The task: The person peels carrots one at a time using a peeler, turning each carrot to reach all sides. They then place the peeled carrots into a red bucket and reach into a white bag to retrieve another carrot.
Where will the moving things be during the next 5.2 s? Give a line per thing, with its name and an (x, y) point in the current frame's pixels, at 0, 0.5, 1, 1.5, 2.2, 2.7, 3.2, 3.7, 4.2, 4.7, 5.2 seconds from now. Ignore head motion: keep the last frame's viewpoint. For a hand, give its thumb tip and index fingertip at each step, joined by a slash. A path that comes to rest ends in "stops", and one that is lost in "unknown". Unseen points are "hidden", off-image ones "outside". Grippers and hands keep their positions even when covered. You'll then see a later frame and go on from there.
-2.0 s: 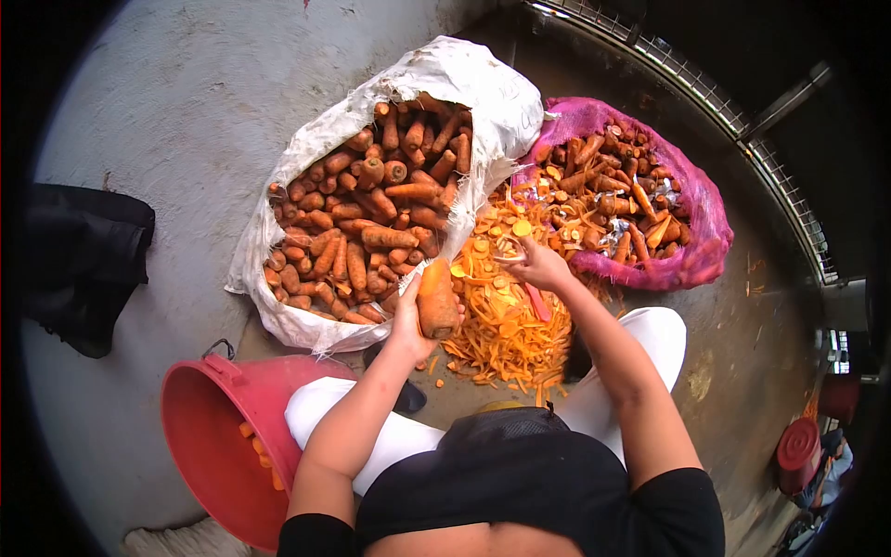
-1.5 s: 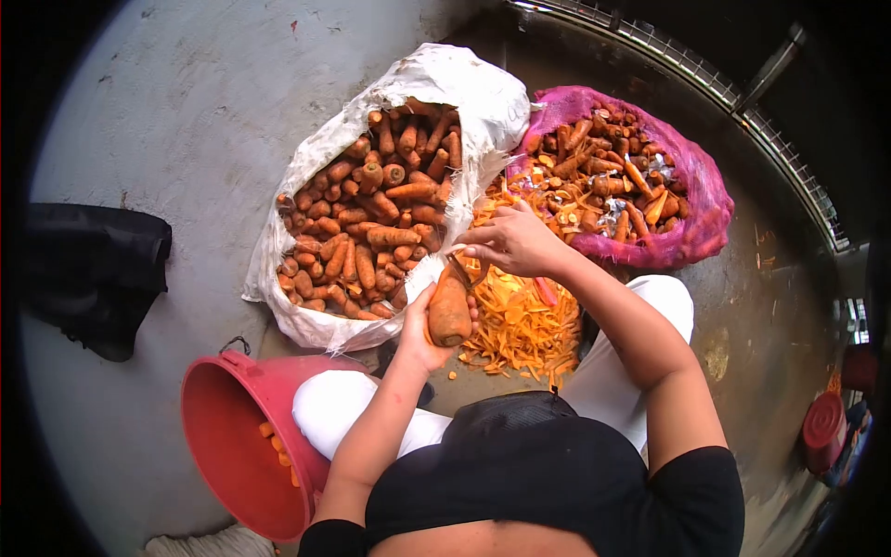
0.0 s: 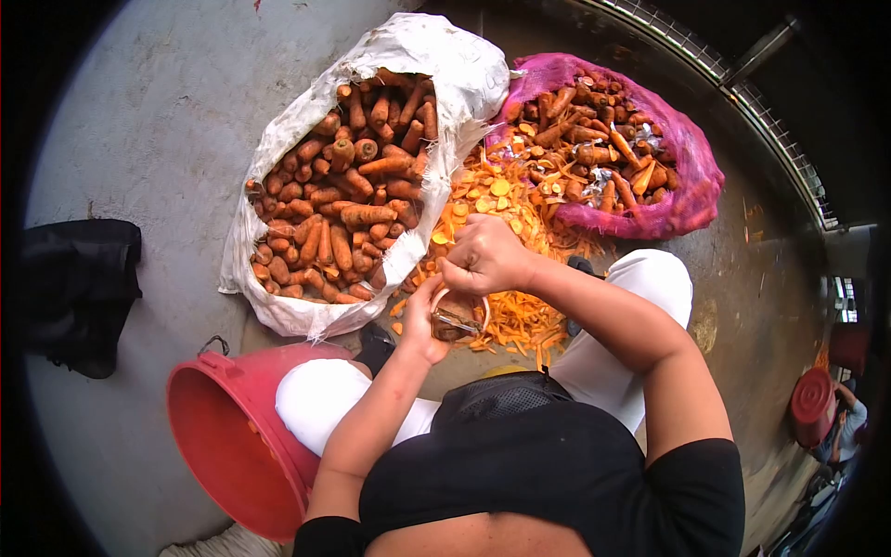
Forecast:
large thick carrot: (454, 312) (450, 316) (430, 289) (451, 305) (438, 294) (446, 304) (452, 304) (439, 290) (451, 299) (425, 280) (444, 295)
Y-shaped vegetable peeler: (459, 309) (468, 272) (487, 221) (457, 302) (494, 222) (453, 299) (506, 214) (454, 294) (462, 259) (472, 232) (455, 299)
left hand: (431, 271)/(460, 274) (432, 281)/(462, 290) (412, 272)/(440, 269) (429, 272)/(455, 270) (410, 271)/(451, 276) (430, 266)/(457, 266) (431, 283)/(465, 285) (420, 263)/(446, 265) (432, 276)/(459, 281) (403, 262)/(437, 264) (428, 262)/(459, 266)
right hand: (445, 266)/(470, 273) (460, 234)/(484, 243) (478, 181)/(498, 199) (445, 266)/(473, 272) (486, 176)/(503, 199) (443, 261)/(467, 267) (503, 178)/(520, 198) (440, 257)/(466, 263) (460, 220)/(482, 233) (466, 194)/(484, 211) (443, 261)/(471, 267)

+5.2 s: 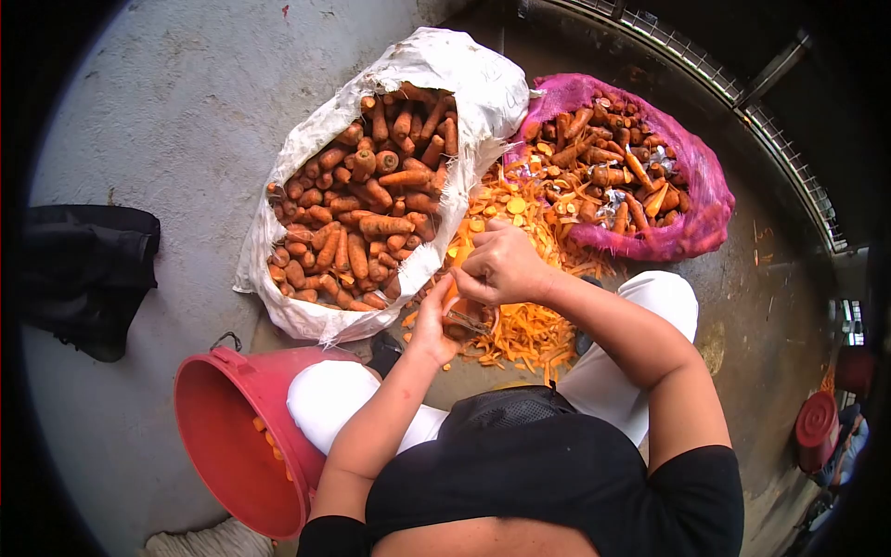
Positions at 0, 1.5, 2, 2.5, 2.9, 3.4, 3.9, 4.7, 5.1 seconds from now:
Y-shaped vegetable peeler: (469, 311) (462, 306) (472, 282) (498, 235) (466, 311) (464, 316) (467, 306) (490, 239) (463, 312)
left hand: (444, 274)/(474, 279) (432, 274)/(457, 273) (446, 289)/(473, 294) (429, 282)/(466, 283) (436, 279)/(463, 281) (443, 282)/(467, 284) (441, 277)/(464, 276) (437, 282)/(470, 283) (444, 279)/(468, 284)
right hand: (460, 274)/(487, 281) (452, 268)/(480, 277) (468, 239)/(494, 253) (497, 186)/(509, 211) (457, 269)/(485, 280) (456, 276)/(482, 285) (454, 265)/(477, 273) (488, 197)/(500, 220) (454, 272)/(483, 282)

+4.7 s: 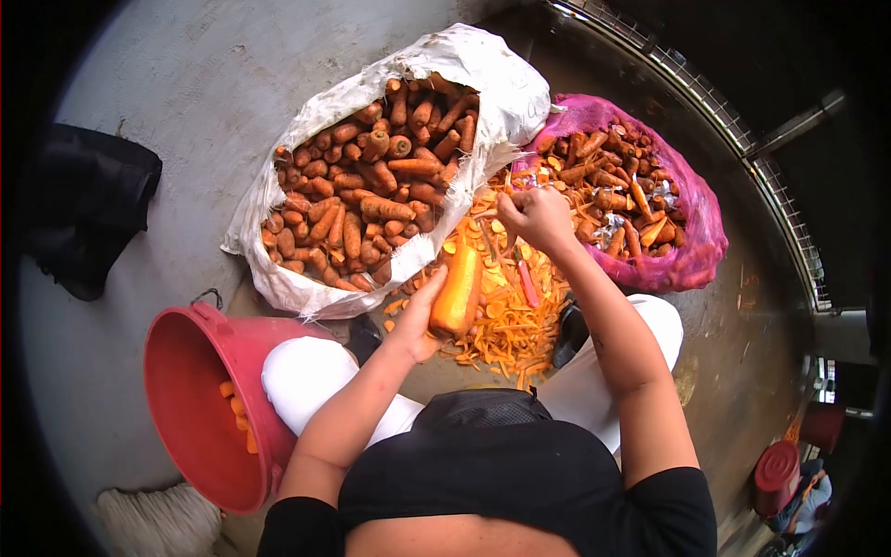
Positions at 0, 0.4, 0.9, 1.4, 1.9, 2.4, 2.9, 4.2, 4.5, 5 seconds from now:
large thick carrot: (457, 292) (458, 296) (462, 312) (455, 289) (463, 305) (454, 288) (457, 302) (453, 301) (457, 299) (448, 291)
Y-shaped vegetable peeler: (498, 237) (465, 303) (478, 272) (501, 243) (468, 310) (500, 235) (468, 307) (464, 307) (476, 274) (465, 298)
left hand: (442, 270)/(473, 276) (445, 269)/(468, 278) (453, 282)/(475, 293) (438, 263)/(470, 273) (450, 267)/(475, 279) (439, 264)/(469, 273) (450, 268)/(475, 275) (446, 267)/(468, 274) (446, 271)/(467, 276) (432, 260)/(456, 267)
right hand: (505, 196)/(511, 221) (463, 261)/(489, 276) (484, 233)/(500, 250) (506, 195)/(508, 216) (465, 265)/(489, 280) (507, 199)/(516, 220) (467, 271)/(492, 281) (462, 270)/(490, 281) (479, 236)/(500, 251) (464, 253)/(487, 271)

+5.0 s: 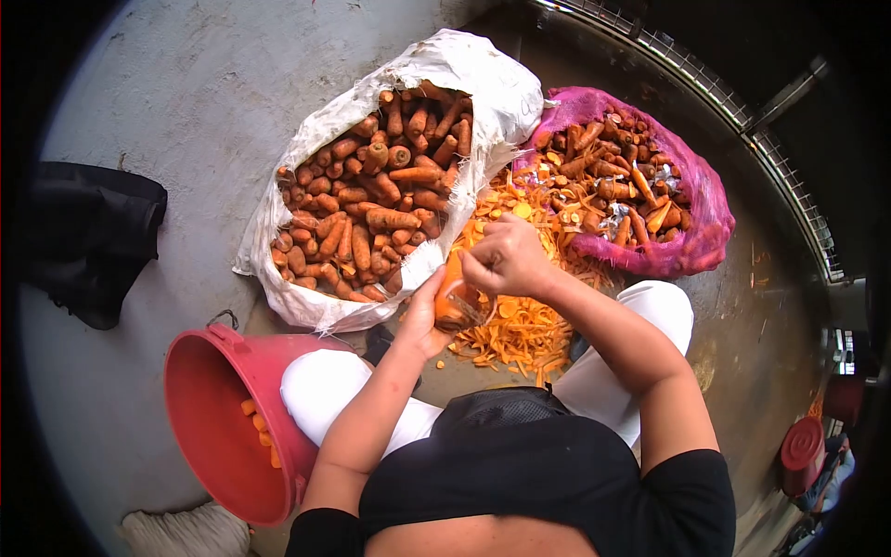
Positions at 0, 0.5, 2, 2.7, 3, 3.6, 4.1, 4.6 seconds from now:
large thick carrot: (455, 294) (465, 306) (459, 295) (462, 306) (472, 306) (462, 299) (462, 300) (470, 320)
Y-shaped vegetable peeler: (471, 299) (473, 309) (490, 264) (475, 300) (529, 216) (471, 318) (496, 255) (482, 315)
left hand: (437, 265)/(462, 270) (453, 265)/(479, 272) (439, 268)/(470, 275) (451, 268)/(474, 270) (455, 281)/(488, 293) (446, 276)/(469, 273) (439, 276)/(475, 283) (453, 285)/(481, 295)
right hand: (466, 255)/(490, 271) (464, 268)/(486, 278) (487, 221)/(496, 237) (471, 254)/(497, 269) (531, 177)/(539, 203) (464, 274)/(490, 287) (498, 208)/(502, 229) (469, 268)/(491, 277)

